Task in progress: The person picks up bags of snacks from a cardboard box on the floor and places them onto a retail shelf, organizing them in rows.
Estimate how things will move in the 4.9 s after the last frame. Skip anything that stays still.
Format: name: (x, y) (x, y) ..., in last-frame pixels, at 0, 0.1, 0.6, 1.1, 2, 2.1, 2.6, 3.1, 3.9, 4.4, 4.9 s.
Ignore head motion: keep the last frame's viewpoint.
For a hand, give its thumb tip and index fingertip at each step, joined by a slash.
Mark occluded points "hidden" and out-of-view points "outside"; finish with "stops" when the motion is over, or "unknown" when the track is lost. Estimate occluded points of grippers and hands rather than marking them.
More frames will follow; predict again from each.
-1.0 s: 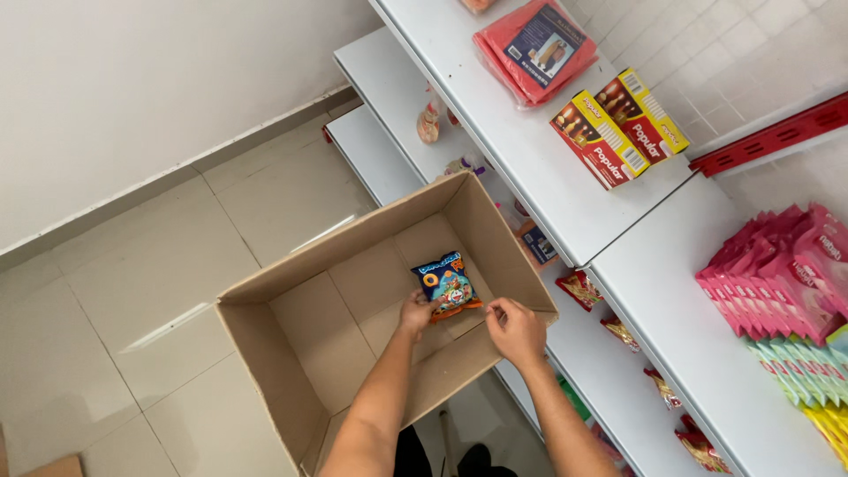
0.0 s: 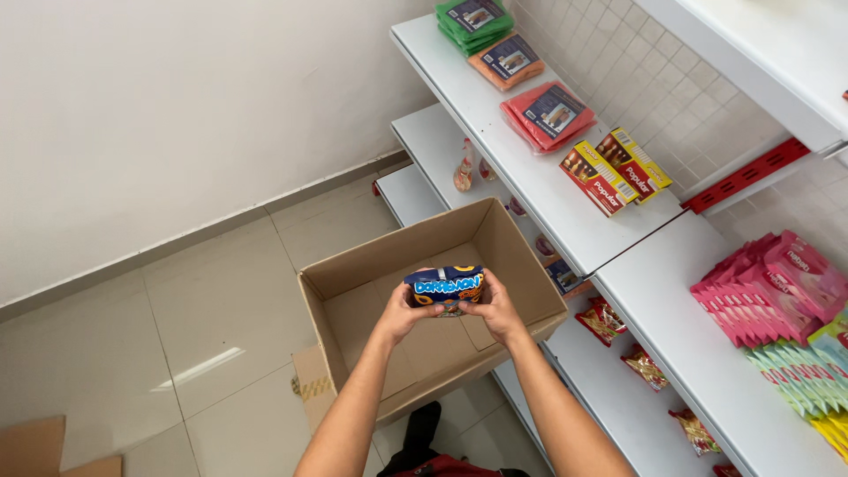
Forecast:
blue Doraemon snack bag: (445, 288) (445, 286) (452, 281) (447, 279) (462, 260) (488, 264) (756, 334) outside hidden hidden hidden
left hand: (447, 309)/(436, 277) (448, 308)/(437, 278) (418, 280)/(418, 264) (444, 302)/(415, 267) (475, 287)/(453, 249) (502, 288)/(489, 255) (738, 351)/(733, 281) outside unknown
right hand: (457, 306)/(466, 274) (456, 305)/(464, 272) (450, 286)/(457, 263) (459, 292)/(459, 266) (486, 282)/(505, 256) (510, 280)/(534, 238) (757, 363)/(804, 342) outside unknown

